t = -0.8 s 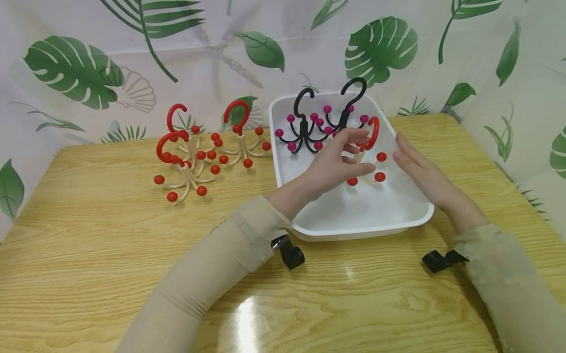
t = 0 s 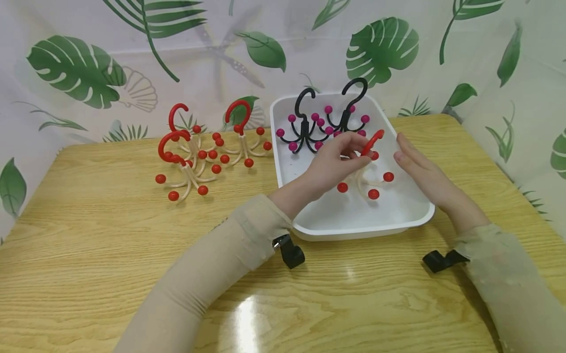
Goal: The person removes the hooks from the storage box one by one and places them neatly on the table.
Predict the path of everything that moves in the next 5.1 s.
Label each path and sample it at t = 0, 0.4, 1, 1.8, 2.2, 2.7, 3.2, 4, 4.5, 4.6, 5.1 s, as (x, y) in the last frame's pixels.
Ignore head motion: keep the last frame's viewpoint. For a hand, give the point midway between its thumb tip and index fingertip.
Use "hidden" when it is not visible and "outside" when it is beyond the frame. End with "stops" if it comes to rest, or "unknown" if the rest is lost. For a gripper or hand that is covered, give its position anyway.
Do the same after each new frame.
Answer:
red and beige multi-prong hook: (363, 167) (359, 167) (358, 164) (345, 157) (286, 139) (242, 149) (239, 158) (237, 165) stops
left hand: (371, 155) (367, 151) (363, 144) (345, 135) (283, 116) (244, 127) (241, 138) (240, 149) (240, 144) (242, 142) (274, 137)

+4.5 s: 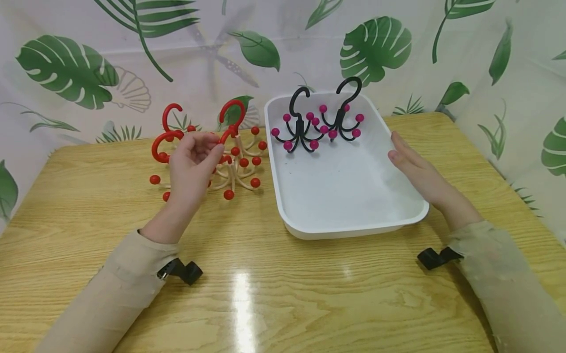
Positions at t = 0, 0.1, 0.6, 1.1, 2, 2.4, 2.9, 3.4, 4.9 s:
black hook with pink ball tips: (300, 123) (300, 123) (300, 123) (300, 123) (300, 123) (300, 123) (301, 123) (300, 123) (304, 138)
left hand: (235, 144) (236, 142) (269, 136) (295, 131) (302, 117) (300, 114) (307, 117) stops

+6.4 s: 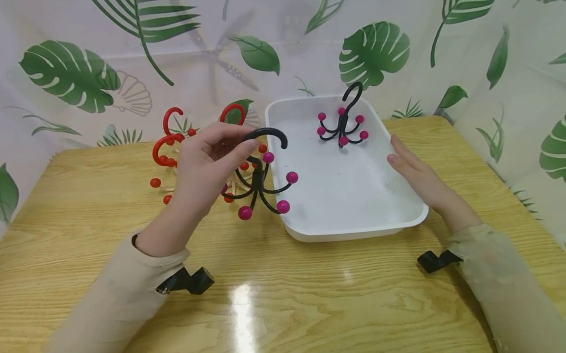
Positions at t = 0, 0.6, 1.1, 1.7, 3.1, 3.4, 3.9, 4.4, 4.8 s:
black hook with pink ball tips: (258, 176) (214, 191) (193, 199) (188, 204) (183, 207) stops
left hand: (265, 142) (220, 158) (199, 171) (188, 176) (210, 164) (255, 159) (310, 144) (337, 124) (348, 112)

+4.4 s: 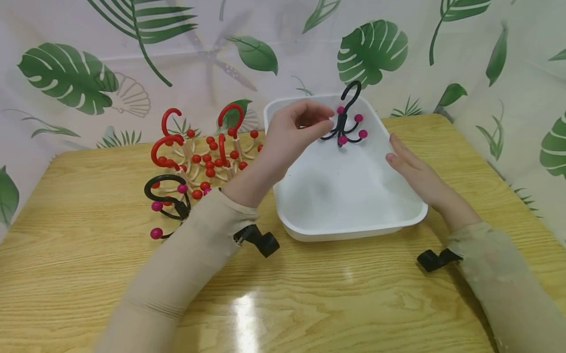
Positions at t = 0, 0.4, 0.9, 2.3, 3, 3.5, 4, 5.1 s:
black hook with pink ball tips: (342, 117) (342, 117) (342, 117) (344, 118) (343, 129) (359, 126) (357, 154) (244, 195)
left hand: (335, 124) (346, 111) (348, 106) (358, 109) (356, 109) (378, 97) (386, 109) (258, 158)

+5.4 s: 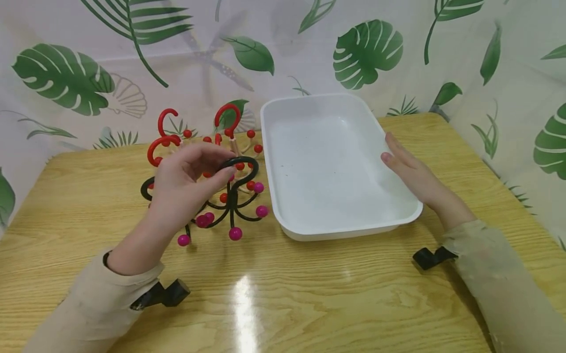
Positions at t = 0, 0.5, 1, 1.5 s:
left hand: (246, 164) (244, 171) (242, 173) (236, 178)

